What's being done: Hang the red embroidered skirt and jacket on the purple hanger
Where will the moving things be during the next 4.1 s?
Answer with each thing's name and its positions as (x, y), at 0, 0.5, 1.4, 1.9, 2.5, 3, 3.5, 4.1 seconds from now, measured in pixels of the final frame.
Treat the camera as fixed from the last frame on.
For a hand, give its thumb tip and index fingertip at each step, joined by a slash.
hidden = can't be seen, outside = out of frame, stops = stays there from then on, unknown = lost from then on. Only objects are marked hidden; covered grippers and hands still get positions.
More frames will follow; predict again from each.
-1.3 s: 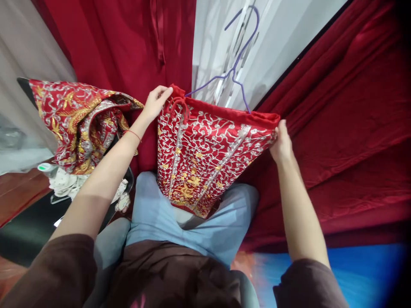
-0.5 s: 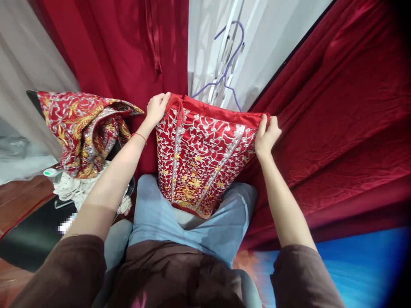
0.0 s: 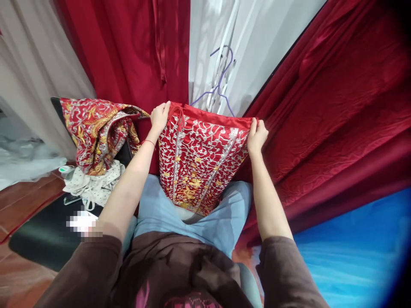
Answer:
red embroidered skirt: (200, 158) (201, 158) (197, 154) (201, 148) stops
red and gold embroidered jacket: (100, 133) (100, 133) (102, 132) (94, 130) (48, 124) (126, 135) (155, 161) (142, 142)
left hand: (170, 101)/(166, 114) (169, 102)/(166, 114) (109, 130)/(128, 132) unknown
right hand: (255, 118)/(250, 125) (255, 118)/(250, 127) (197, 134)/(200, 118) (77, 137)/(70, 133) (54, 109)/(71, 108) (128, 127)/(127, 122) (157, 149)/(161, 147) (169, 112)/(171, 109)

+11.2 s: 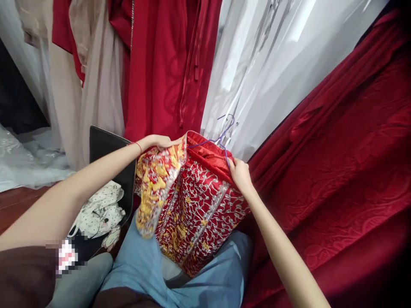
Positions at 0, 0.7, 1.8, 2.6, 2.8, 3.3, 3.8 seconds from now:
red embroidered skirt: (202, 205) (204, 205) (209, 215) (211, 217) (210, 220) (210, 213) (191, 230)
red and gold embroidered jacket: (161, 180) (167, 179) (171, 177) (175, 178) (175, 177) (177, 174) (188, 184)
left hand: (181, 140)/(171, 148) (180, 132)/(179, 135) (241, 164)/(231, 168) (237, 164)/(231, 166) stops
right hand: (227, 158)/(226, 165) (229, 169)/(227, 169) (238, 185)/(234, 186) (244, 205)/(249, 206) (240, 209)/(236, 213) (249, 201)/(244, 210) (214, 214)/(214, 218)

